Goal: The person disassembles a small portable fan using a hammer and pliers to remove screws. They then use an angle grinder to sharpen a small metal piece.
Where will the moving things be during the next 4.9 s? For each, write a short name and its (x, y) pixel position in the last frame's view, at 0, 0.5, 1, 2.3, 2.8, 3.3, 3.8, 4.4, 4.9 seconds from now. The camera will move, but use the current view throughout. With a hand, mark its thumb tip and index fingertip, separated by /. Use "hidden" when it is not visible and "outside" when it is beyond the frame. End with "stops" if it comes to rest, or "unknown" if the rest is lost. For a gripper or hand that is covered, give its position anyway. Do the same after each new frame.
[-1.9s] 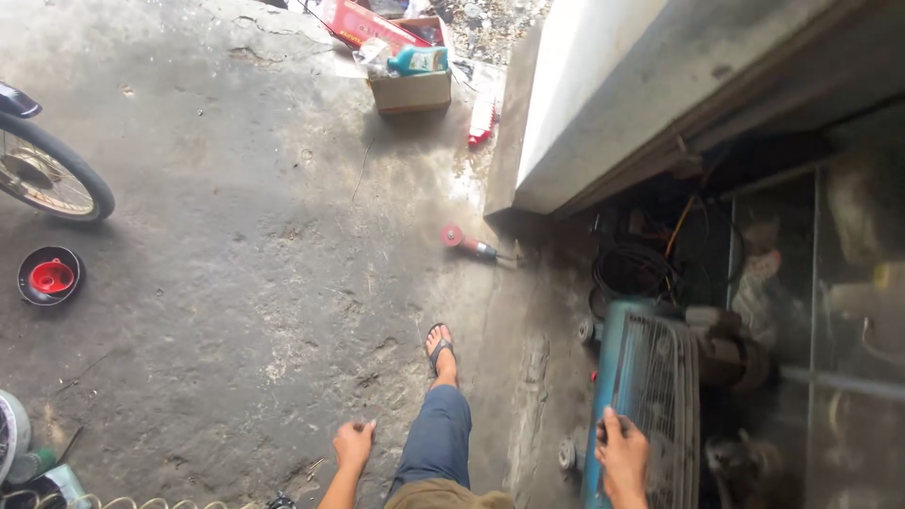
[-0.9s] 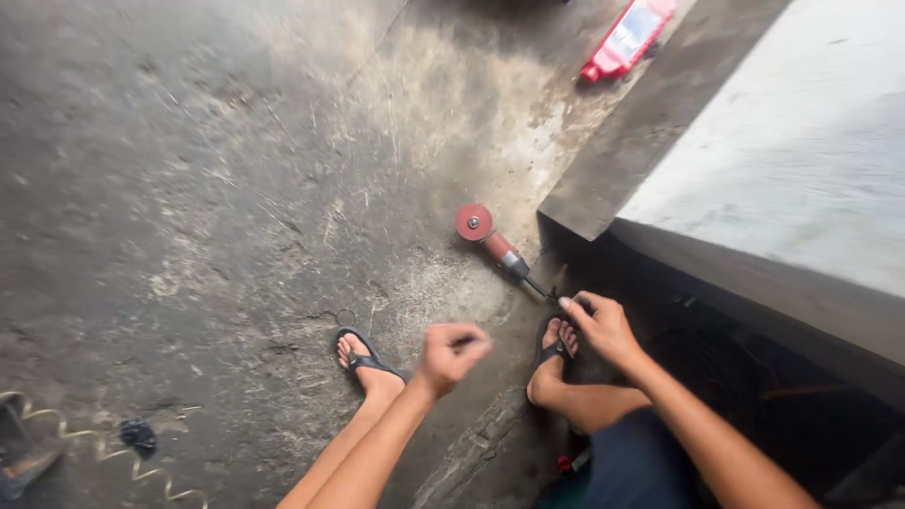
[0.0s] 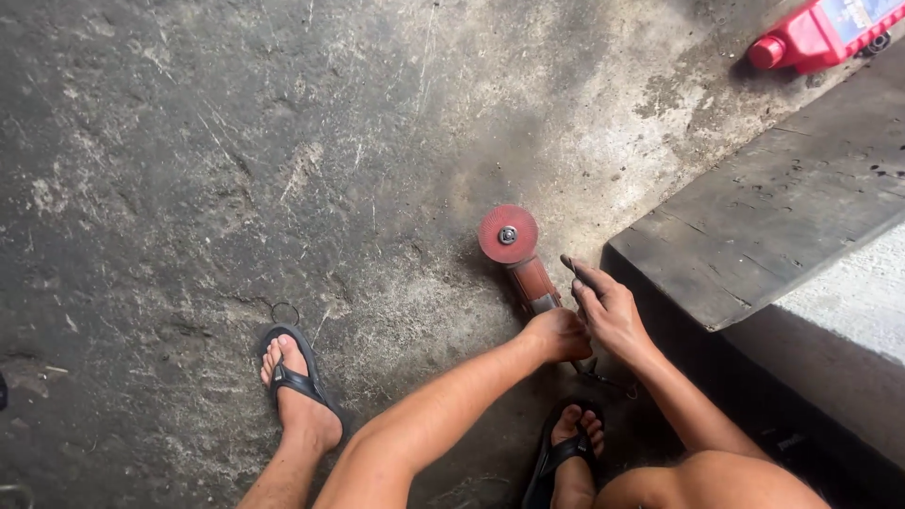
thin metal rod: (571, 267) (557, 282) (554, 274) (548, 264) stops
right hand: (574, 285)/(564, 267) (557, 280)/(561, 276) (555, 273)/(558, 275) (551, 266)/(554, 268) stops

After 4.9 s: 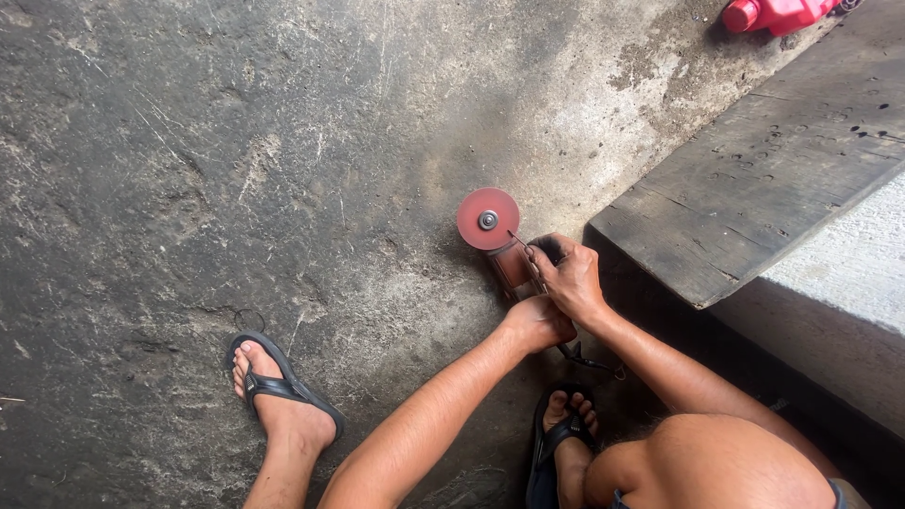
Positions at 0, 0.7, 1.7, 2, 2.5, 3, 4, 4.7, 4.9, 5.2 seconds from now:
thin metal rod: (526, 247) (527, 245) (528, 244) (525, 248) (524, 263) (527, 263) (527, 259) (461, 327) (442, 334) (430, 350)
left hand: (565, 314)/(560, 326) (562, 315)/(559, 324) (562, 316)/(560, 324) (561, 314)/(559, 323) (560, 309)/(553, 325) (563, 313)/(557, 327) (562, 345)/(561, 342) (446, 335)/(450, 285) (420, 337)/(418, 293) (412, 349)/(406, 307)
right hand: (529, 250)/(529, 252) (534, 245)/(531, 251) (532, 246)/(531, 255) (529, 248)/(528, 255) (521, 259)/(522, 267) (519, 245)/(524, 253) (530, 258)/(528, 267) (454, 331)/(451, 323) (440, 347)/(433, 330) (431, 361)/(424, 348)

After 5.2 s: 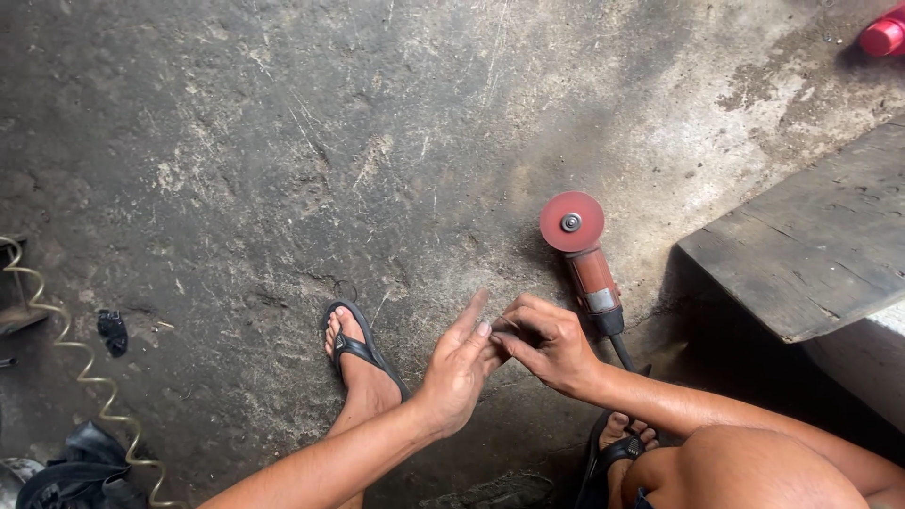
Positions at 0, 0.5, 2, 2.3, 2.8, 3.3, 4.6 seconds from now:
thin metal rod: (502, 332) (527, 325) (524, 340) stops
left hand: (486, 327)/(485, 292) (518, 319)/(519, 311) (493, 324)/(502, 324) (494, 325)/(501, 322) (496, 331)/(501, 325) (495, 332)/(500, 324) (502, 332)/(507, 326)
right hand: (501, 343)/(497, 329) (525, 328)/(531, 319) (535, 355)/(526, 368) (536, 351)/(529, 373) (537, 350)/(525, 372) (533, 358)/(523, 370) (533, 362)/(530, 368)

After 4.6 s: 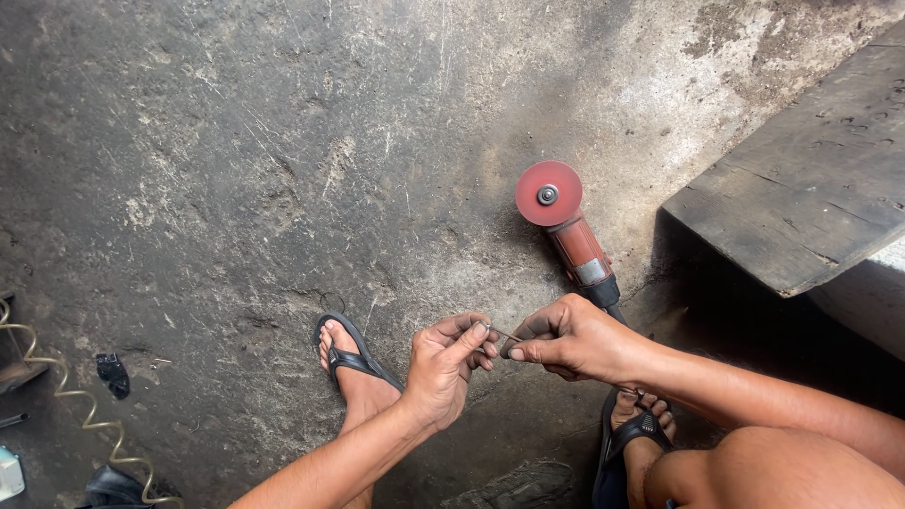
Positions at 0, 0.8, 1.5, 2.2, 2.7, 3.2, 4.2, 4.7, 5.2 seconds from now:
thin metal rod: (513, 338) (582, 231) (581, 222) (582, 219) (582, 223) (584, 221) (563, 277) (556, 290) (554, 293)
small metal pin piece: (486, 327) hidden hidden hidden hidden hidden (531, 271) (535, 280) (535, 282)
left hand: (482, 330)/(488, 323) (574, 327)/(572, 327) (581, 319)/(576, 319) (583, 320)/(577, 321) (582, 318)/(577, 319) (581, 317)/(579, 318) (529, 267)/(534, 266) (531, 273)/(536, 276) (529, 275)/(534, 278)
right hand: (517, 357)/(516, 364) (583, 238)/(578, 241) (584, 221)/(590, 249) (589, 220)/(589, 248) (589, 229)/(582, 238) (592, 226)/(584, 237) (572, 291)/(576, 296) (563, 304)/(574, 319) (565, 307)/(576, 323)

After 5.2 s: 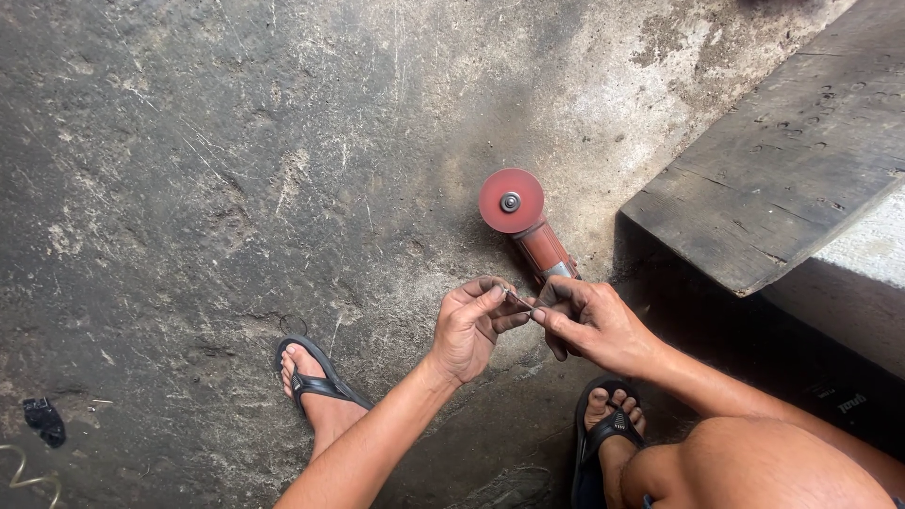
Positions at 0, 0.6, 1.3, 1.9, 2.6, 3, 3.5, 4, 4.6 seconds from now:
thin metal rod: (525, 304) (528, 303) (528, 301) (528, 303) (524, 301) (531, 305) (583, 269) (585, 274) (578, 270)
left hand: (498, 286)/(503, 288) (503, 287)/(508, 289) (505, 286)/(509, 287) (506, 289)/(509, 289) (502, 290)/(506, 289) (510, 291)/(513, 291) (523, 289)/(527, 290) (552, 316)/(550, 313) (549, 320)/(545, 319)
right hand: (536, 317)/(548, 332) (539, 314)/(554, 330) (533, 313)/(550, 322) (538, 318)/(552, 325) (541, 318)/(546, 323) (543, 327)/(546, 323) (583, 282)/(594, 278) (574, 318)/(590, 280) (572, 314)/(584, 273)

